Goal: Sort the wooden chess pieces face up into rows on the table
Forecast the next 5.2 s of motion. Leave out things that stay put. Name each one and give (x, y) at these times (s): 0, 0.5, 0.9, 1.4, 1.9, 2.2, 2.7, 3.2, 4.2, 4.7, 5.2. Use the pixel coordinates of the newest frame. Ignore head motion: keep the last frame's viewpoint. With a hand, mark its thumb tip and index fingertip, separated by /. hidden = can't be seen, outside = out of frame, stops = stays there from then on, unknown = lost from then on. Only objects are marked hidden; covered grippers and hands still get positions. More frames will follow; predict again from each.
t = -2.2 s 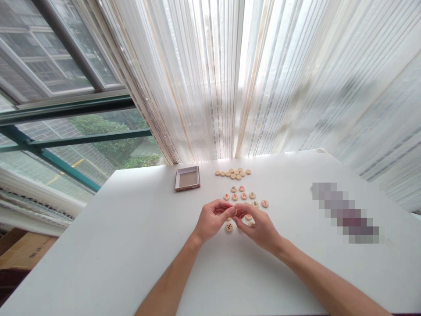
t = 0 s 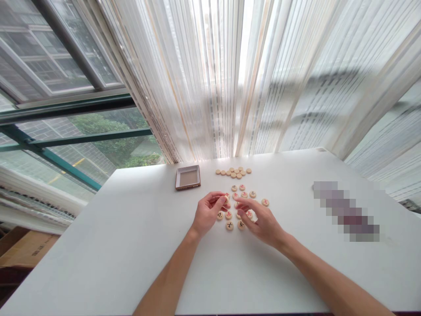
round wooden chess piece with red character: (226, 199) (230, 199) (236, 204) (235, 206) (237, 205) (236, 205) (237, 208) (238, 209) (243, 197) (268, 191) (270, 211)
left hand: (225, 198)/(226, 196) (231, 205)/(231, 196) (236, 210)/(235, 202) (233, 206)/(236, 203) (236, 211)/(236, 202) (238, 213)/(236, 204) (240, 213)/(237, 207) (240, 213)/(239, 205) (237, 210)/(239, 205) (226, 201)/(228, 199) (224, 200)/(226, 198)
right hand: (242, 213)/(235, 202) (243, 211)/(236, 201) (241, 211)/(236, 201) (240, 213)/(236, 205) (241, 211)/(237, 205) (242, 211)/(237, 205) (240, 211)/(239, 208) (242, 209)/(240, 207) (244, 202)/(245, 200) (269, 196)/(267, 188) (270, 214)/(270, 215)

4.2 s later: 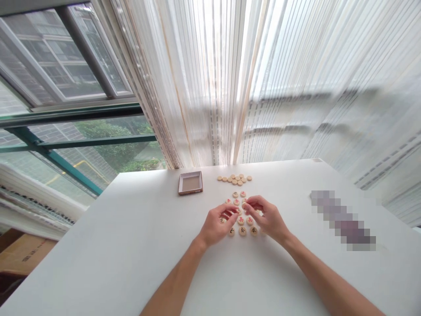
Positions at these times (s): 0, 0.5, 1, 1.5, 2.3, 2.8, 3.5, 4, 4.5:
round wooden chess piece with red character: (244, 203) (267, 198) (270, 218) stops
left hand: (239, 214)/(240, 209) (229, 205)/(230, 204) (226, 204)/(228, 203) (226, 204)/(228, 202) (226, 205)/(229, 203) (227, 206)/(229, 203) (224, 203)/(226, 201) (215, 198)/(216, 196) (214, 198)/(216, 197)
right hand: (246, 206)/(247, 205) (270, 202)/(267, 194) (270, 219)/(270, 220) (272, 222)/(272, 225) (269, 217)/(271, 218) (268, 215)/(272, 219) (269, 222)/(269, 220) (267, 197)/(265, 195) (250, 179)/(248, 178)

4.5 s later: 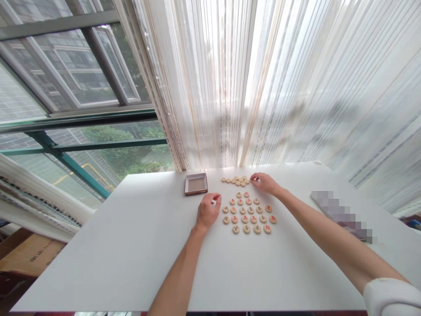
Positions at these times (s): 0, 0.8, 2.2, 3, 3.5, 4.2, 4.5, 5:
round wooden chess piece with black character: (251, 180) (252, 185) (238, 204) (235, 203) (247, 209) (247, 208) (247, 207) (249, 211)
left hand: (220, 198)/(222, 197) (227, 202)/(229, 201) (238, 205)/(236, 203) (236, 203)/(233, 200) (246, 212)/(243, 211) (247, 215)/(245, 207) (247, 214)/(246, 208) (247, 220)/(250, 211)
right hand: (253, 181)/(251, 180) (252, 187)/(251, 186) (255, 214)/(247, 208) (260, 207)/(256, 202) (250, 219)/(246, 212) (250, 216)/(246, 208) (250, 214)/(246, 208) (248, 214)/(248, 213)

